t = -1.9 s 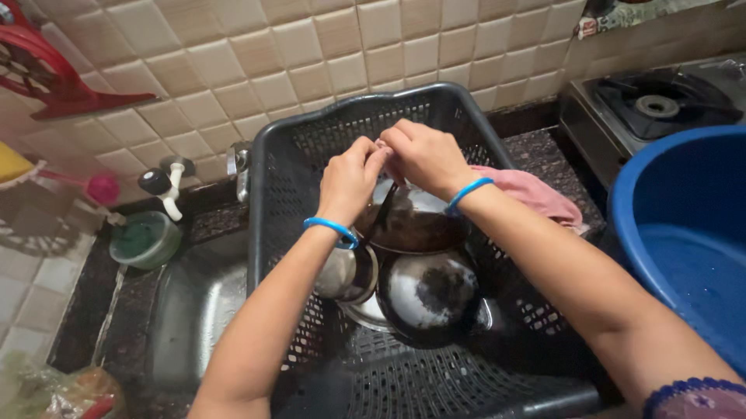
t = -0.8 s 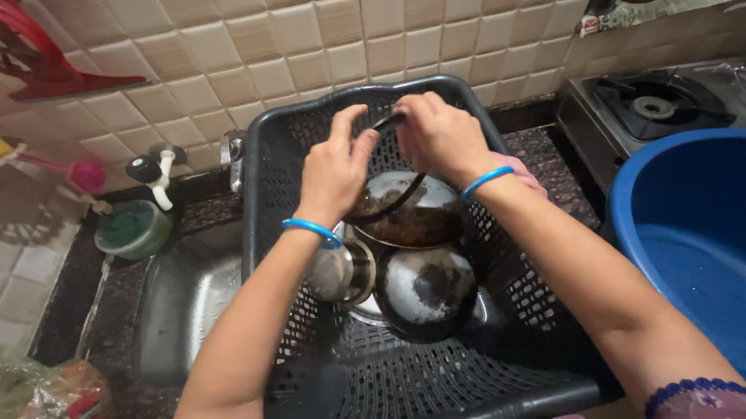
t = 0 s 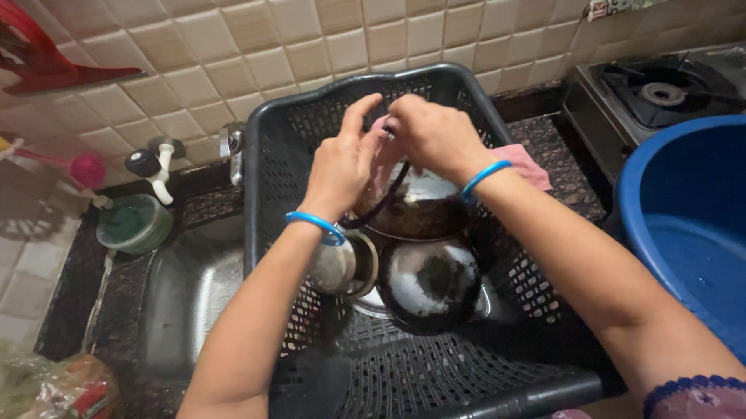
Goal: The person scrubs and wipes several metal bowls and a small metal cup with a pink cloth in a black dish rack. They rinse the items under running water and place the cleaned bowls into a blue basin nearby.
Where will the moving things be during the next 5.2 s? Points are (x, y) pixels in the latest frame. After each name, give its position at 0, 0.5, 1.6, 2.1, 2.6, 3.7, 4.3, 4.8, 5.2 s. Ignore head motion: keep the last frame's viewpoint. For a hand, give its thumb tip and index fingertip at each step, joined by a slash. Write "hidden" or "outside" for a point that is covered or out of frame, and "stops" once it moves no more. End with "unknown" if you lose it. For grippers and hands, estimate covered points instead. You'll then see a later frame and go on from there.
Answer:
black rubber gasket ring: (373, 175) (386, 154) (439, 214) (422, 194) (403, 207) (391, 195) (396, 190) (414, 181) (410, 185)
pink cloth: (507, 163) (412, 134) (479, 184) (474, 177) (442, 189) (501, 166) (500, 163) (477, 181) (467, 176)
left hand: (380, 133)/(373, 98) (353, 119)/(359, 101) (342, 165)/(352, 140) (343, 206)/(339, 191) (372, 152)/(367, 138) (379, 139)/(387, 145) (381, 129)/(376, 113) (391, 142)/(381, 111) (392, 146)/(384, 108)
right hand: (394, 125)/(397, 114) (413, 109)/(412, 86) (442, 165)/(441, 154) (445, 148)/(444, 146) (421, 161)/(420, 163) (404, 145)/(394, 128) (386, 148)/(381, 126) (418, 132)/(417, 115) (421, 135)/(408, 118)

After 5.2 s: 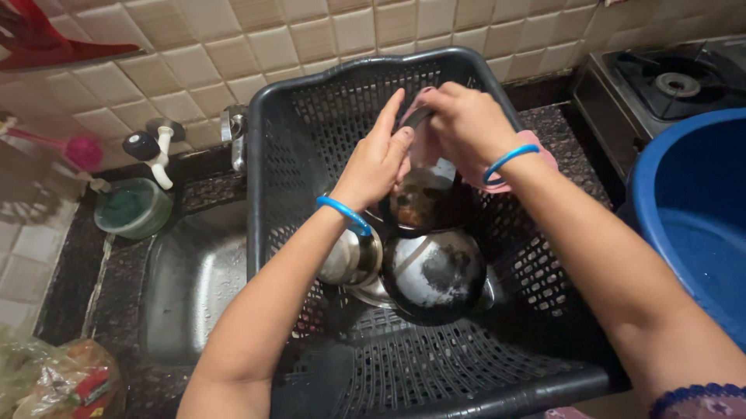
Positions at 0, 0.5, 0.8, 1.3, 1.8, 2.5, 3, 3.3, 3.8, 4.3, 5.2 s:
black rubber gasket ring: (424, 175) (411, 180) (426, 169) (413, 185) (425, 164) (414, 185) (422, 187) (418, 176) (406, 191) (418, 175) (413, 193)
pink cloth: (484, 166) (520, 155) (483, 166) (525, 157) (481, 163) (512, 163) (502, 168) (492, 171) (525, 157) (473, 159) (520, 150)
left hand: (408, 135)/(400, 93) (396, 131)/(379, 97) (404, 139)/(397, 95) (401, 141)/(391, 98) (392, 144)/(395, 125) (396, 150)/(406, 142) (397, 151)/(407, 139) (391, 144)/(401, 137) (399, 142)/(404, 145) (407, 136)/(408, 116) (408, 144)/(404, 110)
right hand: (437, 123)/(425, 105) (411, 133)/(401, 120) (448, 117)/(434, 106) (412, 146)/(399, 129) (450, 106)/(442, 95) (418, 134)/(401, 127) (429, 131)/(411, 125) (454, 115)/(442, 103) (410, 143)/(402, 131) (445, 122)/(432, 104) (413, 145)/(403, 131)

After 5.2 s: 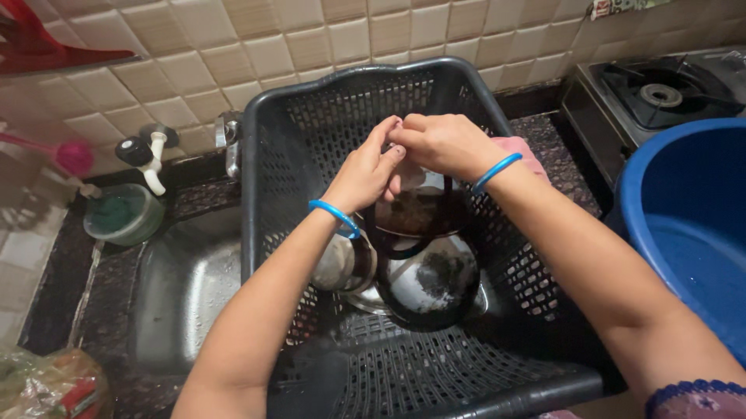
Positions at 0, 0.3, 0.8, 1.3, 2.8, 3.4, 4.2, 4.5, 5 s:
black rubber gasket ring: (407, 198) (415, 180) (407, 189) (401, 199) (386, 178) (392, 169) (400, 158) (375, 151) (410, 205)
pink cloth: (511, 156) (471, 169) (468, 172) (512, 161) (503, 164) (503, 165) (427, 169) (430, 168) (484, 188)
left hand: (402, 150)/(397, 117) (403, 153)/(396, 114) (394, 146)/(386, 109) (396, 139)/(386, 110) (396, 144)/(398, 143) (402, 134)/(400, 118) (373, 105)/(378, 93) (297, 96)/(313, 97) (371, 207)/(374, 174)
right hand: (406, 151)/(396, 138) (441, 130)/(427, 116) (425, 137)/(413, 125) (399, 147)/(391, 139) (392, 130)/(389, 128) (399, 136)/(407, 143) (415, 101)/(423, 120) (425, 147)/(420, 130) (454, 173)/(442, 152)

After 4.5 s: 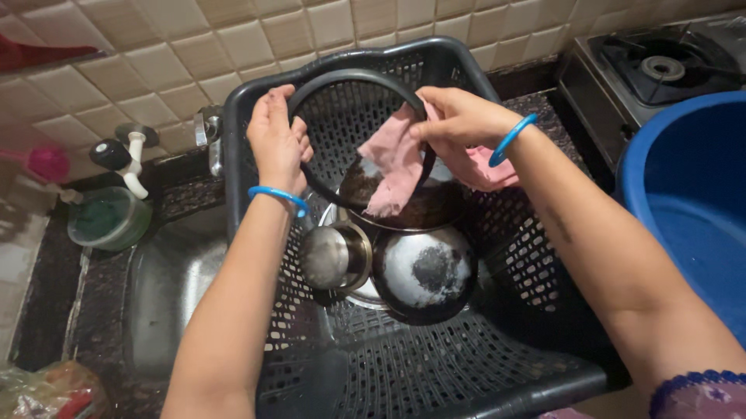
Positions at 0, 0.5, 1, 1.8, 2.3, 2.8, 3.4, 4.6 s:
black rubber gasket ring: (361, 142) (403, 196) (396, 185) (381, 184) (382, 160) (379, 149) (380, 151) (488, 46)
pink cloth: (420, 157) (477, 174) (480, 175) (491, 147) (468, 151) (447, 147) (391, 119) (559, 103)
left hand: (276, 88)/(293, 87) (362, 199)/(364, 165) (358, 168)/(365, 141) (373, 128)/(378, 139) (372, 125)/(372, 104) (357, 107)/(361, 84) (365, 106)/(369, 70) (427, 137)/(419, 85)
right hand: (412, 135)/(407, 117) (446, 160)/(433, 140) (445, 145)/(434, 127) (380, 139)/(368, 119) (407, 103)/(403, 93) (421, 109)/(410, 86) (408, 107)/(392, 87) (593, 88)/(606, 74)

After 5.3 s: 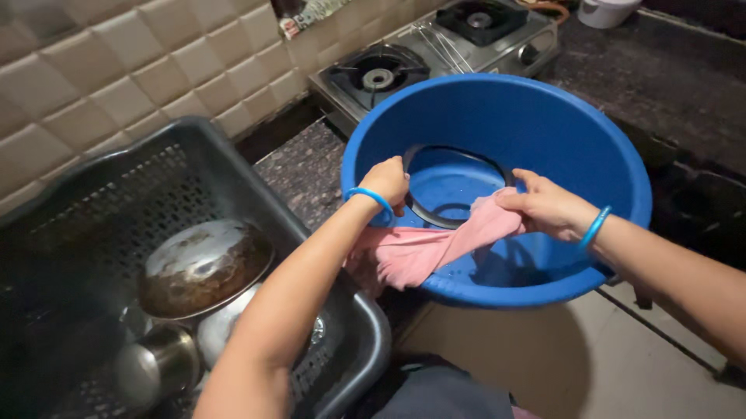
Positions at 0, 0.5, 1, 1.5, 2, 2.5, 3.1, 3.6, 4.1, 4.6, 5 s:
black rubber gasket ring: (458, 186) (459, 221) stops
pink cloth: (431, 247) (442, 250) (385, 181) (145, 207) (215, 274) (172, 228) (122, 281) (137, 286) (210, 238) (130, 277) (224, 268)
large metal bowl with brown scorched base: (205, 270) (205, 270) (205, 270) (205, 270) (222, 267) (212, 246) (133, 251) (141, 256) (133, 243) (93, 250) (152, 246)
left hand: (406, 176)/(402, 176) (423, 176)/(410, 167) (380, 188)/(382, 182) (144, 224)/(155, 203) (174, 296)/(180, 291) (166, 258)/(167, 242) (47, 272)/(68, 257) outside/(76, 269) outside/(19, 272) outside/(8, 272) (3, 285)/(41, 262)
right hand: (498, 198)/(513, 173) (504, 213)/(521, 175) (410, 138)/(386, 116) (161, 233)/(80, 172) (240, 286)/(224, 258) (158, 213)/(154, 224) (65, 341)/(25, 327) (123, 316)/(97, 278) (176, 194)/(181, 155) (132, 337)/(126, 315) (188, 192)/(190, 176)

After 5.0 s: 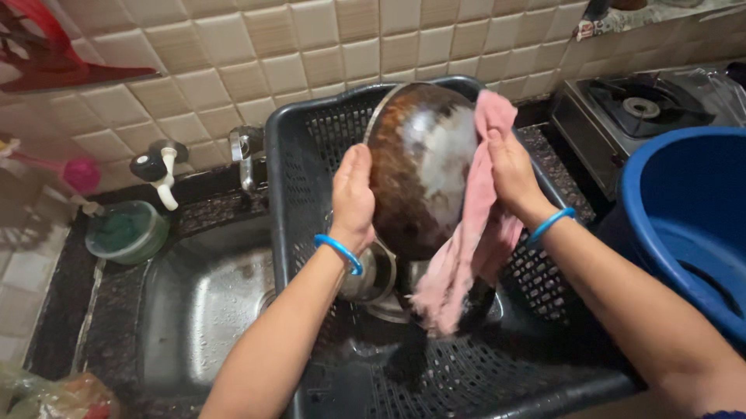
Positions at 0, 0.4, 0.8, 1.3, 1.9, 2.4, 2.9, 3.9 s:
pink cloth: (476, 215) (421, 212) (449, 206) (533, 173) (552, 171) (472, 196) (464, 265) (445, 187)
large metal bowl with brown scorched base: (429, 170) (381, 159) (432, 194) (444, 163) (454, 196) (435, 196) (470, 212) (455, 197)
left hand: (359, 152)/(376, 147) (307, 154)/(331, 140) (400, 169)/(419, 166) (340, 149)/(368, 160) (382, 194)/(391, 176) (373, 168)/(374, 148) (410, 184)/(410, 162) (397, 172)/(394, 150)
right hand: (493, 137)/(486, 125) (420, 237)/(426, 219) (466, 167)/(463, 136) (517, 125)/(513, 120) (555, 86)/(533, 84) (457, 226)/(446, 222) (431, 230)/(420, 219) (455, 190)/(447, 170)

